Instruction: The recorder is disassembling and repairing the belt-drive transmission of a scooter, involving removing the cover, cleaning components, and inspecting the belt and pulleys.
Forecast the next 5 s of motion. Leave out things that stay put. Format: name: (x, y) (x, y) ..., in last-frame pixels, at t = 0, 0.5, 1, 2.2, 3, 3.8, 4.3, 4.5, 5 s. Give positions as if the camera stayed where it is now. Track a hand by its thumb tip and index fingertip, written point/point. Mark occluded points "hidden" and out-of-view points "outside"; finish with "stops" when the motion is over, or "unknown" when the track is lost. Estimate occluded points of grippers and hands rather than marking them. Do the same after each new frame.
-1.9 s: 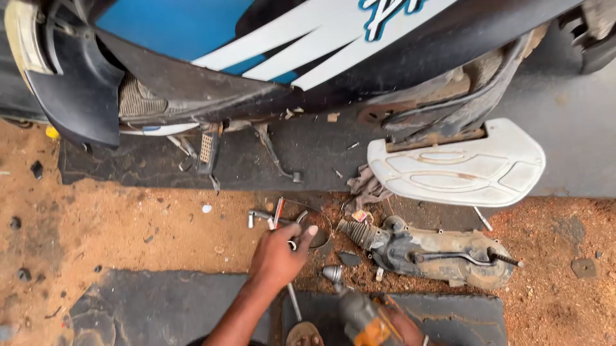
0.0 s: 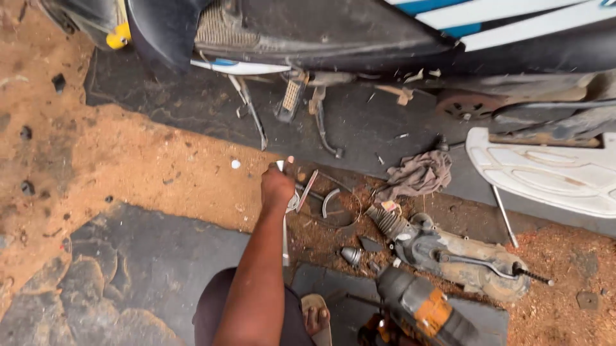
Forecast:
orange and grey cordless impact wrench: hidden hidden hidden (460, 255) (482, 259) (407, 276) (400, 298) (409, 298) (490, 308)
white folding side footrest: (549, 175) (549, 175) (549, 175) (549, 175) (549, 175) (549, 175) (549, 175) (549, 175) (558, 159)
small white cloth: (293, 202) (305, 199) (316, 197) (418, 237) (582, 299) (526, 171) (422, 173) (432, 160) (385, 129)
chrome socket extension bar: (285, 235) (251, 263) (274, 231) stops
short chrome socket: (280, 165) (293, 184) hidden hidden hidden hidden (385, 318) (388, 318) hidden
left hand: (281, 158)/(278, 172) (290, 185)/(283, 184) (316, 174)/(311, 175) (447, 181)/(442, 181) outside (551, 221)/(558, 224) (410, 146)/(425, 142) (417, 135)/(430, 130) (320, 62)/(302, 41)

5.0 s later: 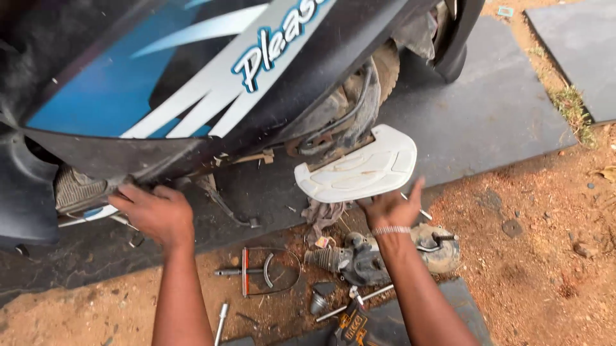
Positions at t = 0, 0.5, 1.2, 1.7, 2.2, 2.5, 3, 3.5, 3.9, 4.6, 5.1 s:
orange and grey cordless impact wrench: (352, 329) (352, 329) (355, 341) (354, 338) (343, 248) (341, 219) (338, 224) (332, 237) (323, 245) (322, 248) (327, 238)
white folding side footrest: (359, 168) (358, 132) stops
small white cloth: (223, 211) (192, 202) (194, 209) (195, 207) (184, 213) (168, 213) (283, 216) (284, 224) (278, 236) (276, 229) (284, 222)
short chrome socket: hidden hidden outside outside (292, 224) (313, 178) (294, 196) (286, 221) (276, 233) (277, 229) (284, 216)
left hand: (144, 186)/(117, 180) (168, 186)/(120, 170) (172, 186)/(123, 180) (169, 188)/(122, 180) (154, 187)/(124, 175) (151, 190)/(121, 178) (256, 171)/(272, 178) (286, 171)/(302, 189) (275, 180)/(297, 201) (268, 175)/(289, 196) (283, 170)/(297, 197)
right hand: (425, 170)/(395, 158) (449, 139)/(462, 125) (364, 340)/(377, 309) outside/(385, 344) (335, 277)/(317, 251) (316, 230)/(317, 214) (322, 242)/(317, 222) (318, 262)/(312, 247) (311, 268)/(307, 256) (306, 264)/(302, 254) (307, 258)/(303, 248)

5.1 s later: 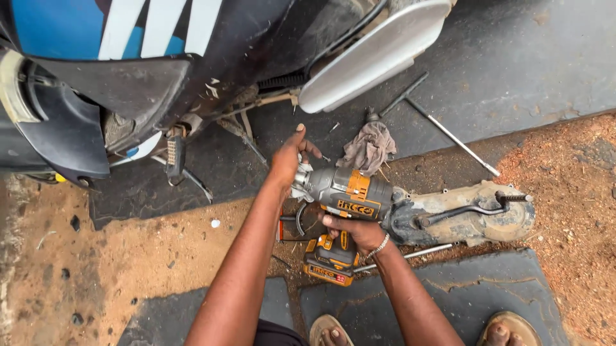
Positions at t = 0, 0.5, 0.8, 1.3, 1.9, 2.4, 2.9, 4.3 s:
orange and grey cordless impact wrench: (346, 204) (368, 165) (358, 158) (364, 153) (356, 156) (362, 161) (359, 162) (355, 158)
small white cloth: (301, 185) (307, 263) (308, 255) (299, 248) stops
short chrome socket: (300, 179) (340, 123) hidden hidden hidden (361, 113) hidden hidden
left hand: (299, 129)/(317, 158) (304, 202)/(307, 207) (317, 208)/(310, 211) (308, 207)/(302, 208) (306, 208)/(302, 209) (302, 208)/(297, 209) stops
right hand: (324, 224)/(322, 213) (333, 176)/(336, 168) (330, 155)/(334, 153) (335, 149)/(339, 149) (327, 145)/(330, 148) (336, 152)/(335, 147) (328, 155)/(328, 150) (324, 148)/(330, 142)

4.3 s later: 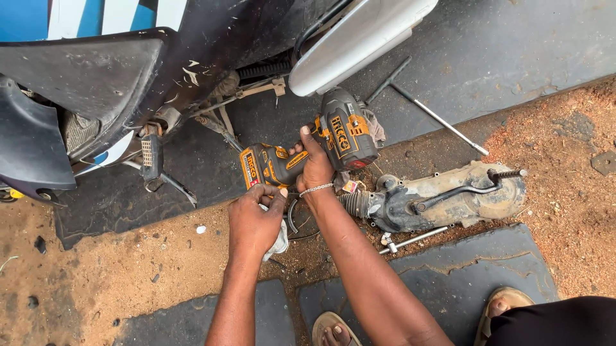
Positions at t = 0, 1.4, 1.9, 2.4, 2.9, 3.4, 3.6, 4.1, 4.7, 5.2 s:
orange and grey cordless impact wrench: (337, 136) (309, 248) (309, 269) (305, 259) stops
grey metal transmission cover: (446, 197) (446, 197) (446, 197) (413, 201) (418, 212) (481, 169) (473, 111) (467, 56) (451, 77) (451, 77)
dirty pinkish-grey rag: (374, 127) (374, 127) (374, 127) (374, 127) (374, 127) (374, 127) (374, 127) (374, 127) (374, 127) (327, 157)
small white cloth: (279, 239) (267, 263) (272, 299) (319, 233) (251, 270) (255, 268) (254, 268) (254, 287) (271, 271) (274, 273)
left hand: (281, 195)/(277, 193) (272, 227)/(262, 233) (276, 254)/(272, 255) (317, 211)/(319, 207) (261, 232)/(265, 221) (255, 238)/(261, 227) (259, 237)/(261, 226) (267, 245)/(264, 233) (280, 235)/(280, 219) (272, 239)/(276, 230)
right hand: (303, 128)/(309, 122) (299, 264)/(297, 259) (318, 274)/(334, 259) (440, 206)/(435, 195) (439, 196)/(428, 181) (462, 153)/(451, 160) (464, 123)/(449, 132) (487, 40)/(455, 58) (484, 45)/(502, 36) (345, 142)/(336, 136)

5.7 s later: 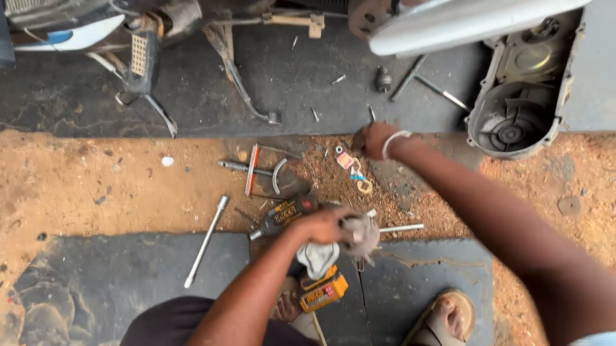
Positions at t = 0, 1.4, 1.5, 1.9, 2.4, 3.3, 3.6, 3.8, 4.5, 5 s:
dirty pinkish-grey rag: (358, 235) (376, 231) stops
small white cloth: (318, 259) (312, 257) (311, 256) (303, 255) (295, 245) (140, 100) (152, 97) (143, 96) (138, 101) (135, 103)
handful of cover bolts: hidden (398, 128) (399, 123) (400, 109) (396, 113) (378, 99) (372, 94) (368, 91) (471, 117) (520, 116)
left hand: (359, 235)/(355, 214) (345, 236)/(333, 215) (343, 235)/(331, 214) (338, 232)/(328, 215) (319, 217)/(309, 203) (201, 19)/(163, 19) (200, 19)/outside (196, 19)/outside (189, 41)/(132, 12) (190, 39)/outside
right hand: (360, 160)/(352, 156) (398, 126)/(407, 124) (394, 125)/(406, 118) (398, 104)/(399, 110) (389, 109)/(388, 111) (330, 29)/(329, 35) (323, 46)/(333, 43) (352, 78)/(356, 82) (465, 114)/(463, 113) (460, 60)/(458, 47)

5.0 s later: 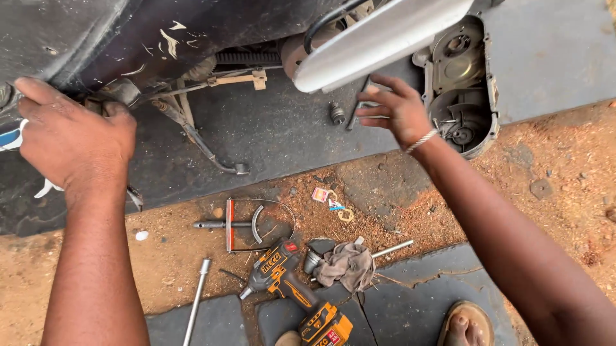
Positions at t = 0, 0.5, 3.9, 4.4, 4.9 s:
orange and grey cordless impact wrench: (279, 274) (279, 274) (279, 274) (276, 266) (284, 259)
small white cloth: (48, 187) (44, 191) hidden hidden (74, 148)
short chrome socket: (245, 293) (245, 293) (245, 293) (242, 282) (251, 277)
left hand: (107, 111)/(6, 84) (90, 122)/(28, 96) unknown
right hand: (376, 88)/(373, 77) (354, 35)/(314, 38) (422, 92)/(421, 86) (286, 296)/(300, 278) (281, 280)/(288, 279)

